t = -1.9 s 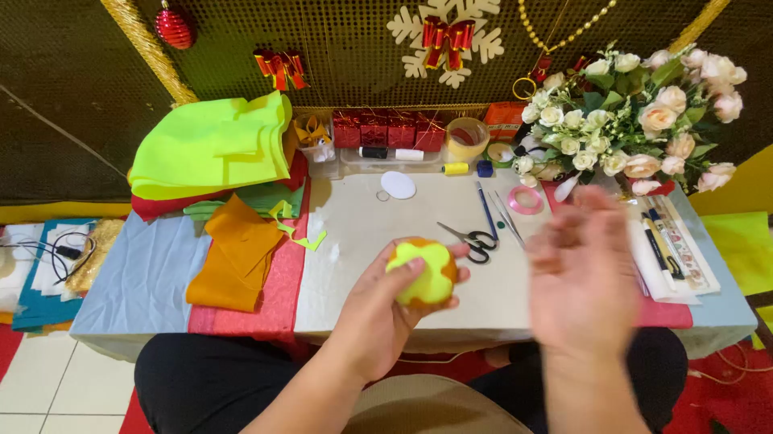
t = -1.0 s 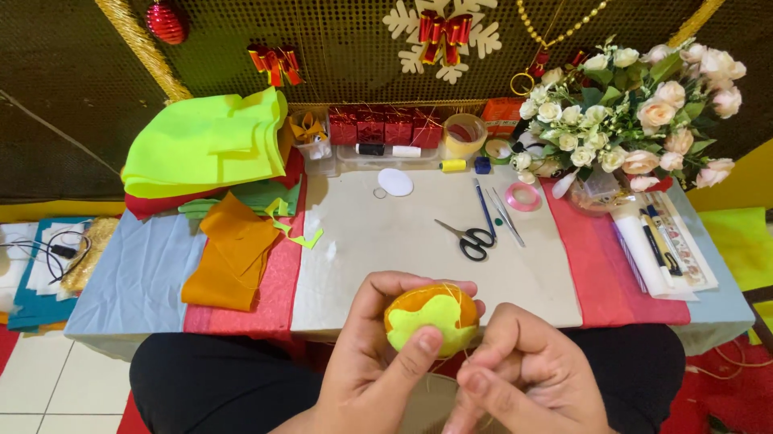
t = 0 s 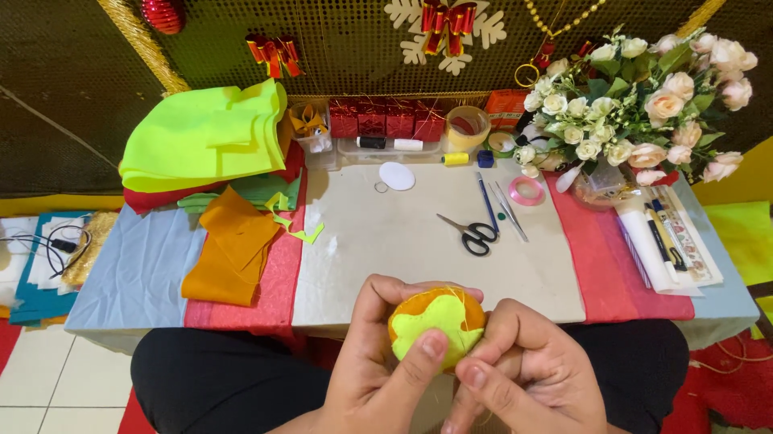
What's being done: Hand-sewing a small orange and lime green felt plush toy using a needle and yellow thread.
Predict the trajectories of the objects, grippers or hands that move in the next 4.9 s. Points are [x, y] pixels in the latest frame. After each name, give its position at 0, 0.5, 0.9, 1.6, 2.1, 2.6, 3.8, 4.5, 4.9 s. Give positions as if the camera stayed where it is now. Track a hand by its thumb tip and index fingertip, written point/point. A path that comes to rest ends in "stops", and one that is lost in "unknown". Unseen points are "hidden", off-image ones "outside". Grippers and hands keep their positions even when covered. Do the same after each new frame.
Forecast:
orange and lime green felt plush toy: [436, 327] [432, 335] [433, 330] [386, 278] [428, 337] [433, 343] stops
sewing needle with yellow thread: [463, 347] [461, 344] hidden hidden [464, 370] [460, 360] [459, 356] stops
left hand: [437, 348]/[415, 308] [429, 341]/[416, 312] [437, 342]/[418, 262] [390, 292]/[383, 275] [429, 363]/[419, 316] [434, 370]/[424, 321] [443, 373]/[427, 331] stops
right hand: [479, 376]/[486, 365] [465, 376]/[480, 366] [465, 371]/[477, 364] [685, 343]/[684, 342] [484, 396]/[484, 380] [480, 388]/[482, 372] [475, 377]/[481, 363] [470, 378]/[481, 366] [466, 375]/[478, 368]

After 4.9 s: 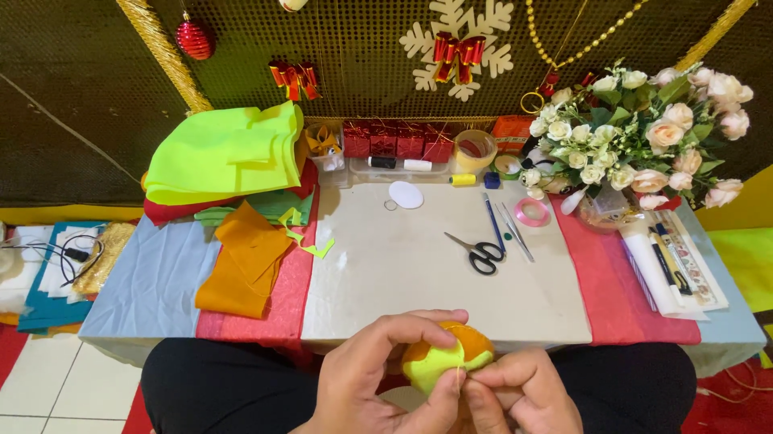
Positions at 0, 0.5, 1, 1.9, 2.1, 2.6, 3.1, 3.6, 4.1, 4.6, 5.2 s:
orange and lime green felt plush toy: [448, 358] [452, 357] [453, 354] [450, 353] [446, 353] [446, 356] [447, 365] [450, 366] [459, 379] [429, 373] [430, 371]
sewing needle with yellow thread: [465, 369] [468, 369] hidden hidden hidden [492, 372] [496, 358] [501, 344] [506, 331] hidden hidden
left hand: [452, 384]/[441, 345] [458, 380]/[447, 344] [457, 380]/[449, 342] [455, 381]/[448, 344] [449, 379]/[443, 341] [450, 373]/[435, 323] [447, 382]/[413, 309] [453, 377]/[422, 311] [461, 390]/[437, 319] [431, 382]/[422, 310] [434, 381]/[441, 360]
right hand: [474, 392]/[485, 385] [477, 394]/[490, 387] [474, 387]/[485, 378] [470, 382]/[481, 375] [462, 384]/[479, 372] [462, 388]/[506, 347] [468, 394]/[498, 334] [470, 373]/[469, 340] [527, 319]/[513, 325] outside unknown

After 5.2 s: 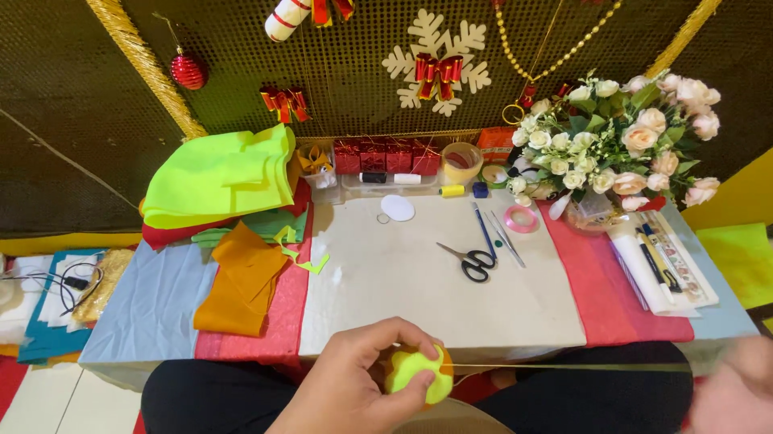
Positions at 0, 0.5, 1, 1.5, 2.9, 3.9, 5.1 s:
orange and lime green felt plush toy: [419, 375] [423, 370] [431, 380] [436, 376] stops
left hand: [424, 385]/[429, 363] [427, 392]/[416, 360] [427, 392]/[416, 375] [434, 383]/[423, 377] [445, 398]/[429, 371] stops

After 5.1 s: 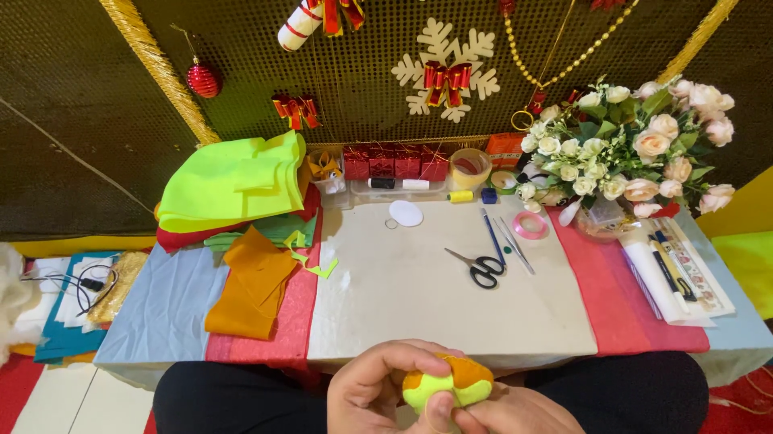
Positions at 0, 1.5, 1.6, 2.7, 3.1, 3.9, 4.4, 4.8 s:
orange and lime green felt plush toy: [448, 383] [451, 395] [457, 397] [445, 409] [453, 420] [427, 363] [436, 375] [436, 378]
left hand: [450, 404]/[441, 373] [451, 408]/[443, 379] [456, 410]/[448, 381] [442, 421]/[422, 348] [443, 425]/[424, 381] [435, 388]/[417, 357] [444, 396]/[408, 376] [446, 400]/[415, 381]
right hand: [462, 427]/outside [505, 420]/[510, 403] [491, 424]/[510, 384] [695, 269]/[692, 260] unknown

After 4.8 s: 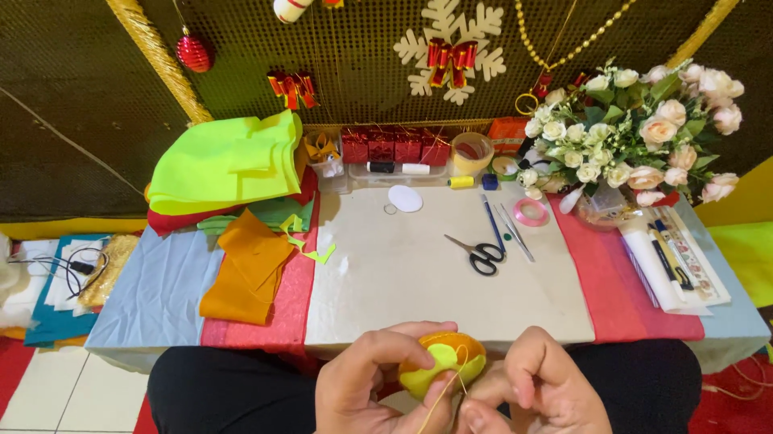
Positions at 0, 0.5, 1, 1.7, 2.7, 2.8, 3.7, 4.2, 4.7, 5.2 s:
orange and lime green felt plush toy: [443, 364] [443, 362] [445, 367] [396, 326] [445, 359] [446, 359] [446, 358] [446, 363] [452, 372] [457, 375]
sewing needle with yellow thread: [463, 383] [462, 379] [475, 361] [490, 340] hidden hidden [458, 370] hidden hidden hidden
left hand: [453, 387]/[422, 367] [454, 390]/[428, 373] [452, 391]/[436, 363] [402, 352]/[383, 320] [452, 381]/[433, 344] [453, 381]/[434, 345] [457, 375]/[436, 347] [452, 383]/[439, 354] [447, 394]/[435, 347] [445, 386]/[451, 376]
right hand: [473, 411]/[521, 391] [476, 404]/[521, 390] [466, 399]/[478, 395] [505, 342]/[491, 329] [459, 389]/[478, 394] [460, 388]/[479, 395] [455, 391]/[471, 397] [462, 400]/[464, 396] [473, 409]/[483, 415] [477, 417]/[488, 423]

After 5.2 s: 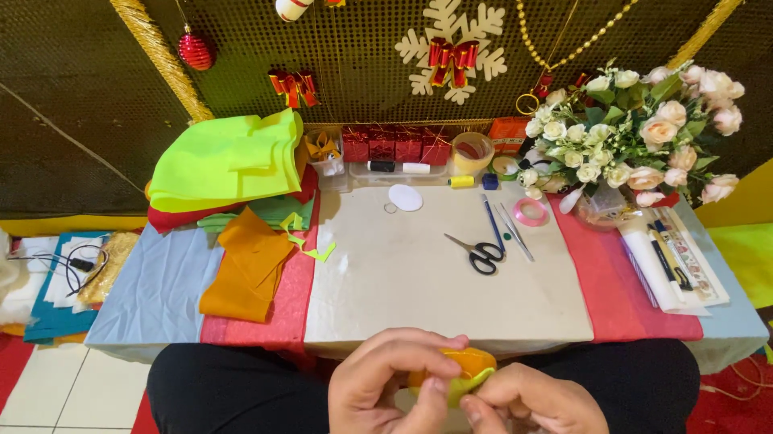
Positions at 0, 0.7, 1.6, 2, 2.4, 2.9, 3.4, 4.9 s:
left hand: [443, 384]/[448, 375] [448, 391]/[448, 368] [447, 403]/[442, 380] [449, 405]/[443, 382] [450, 405]/[444, 382] [451, 405]/[445, 382] [448, 405]/[442, 382] [444, 398]/[445, 357]
right hand: [474, 415]/[485, 422] [478, 412]/[479, 405] [478, 413]/[485, 414] [478, 418]/[491, 422] [484, 426]/[486, 426] outside/[484, 422] [476, 428]/[479, 423] [466, 419]/[481, 412]

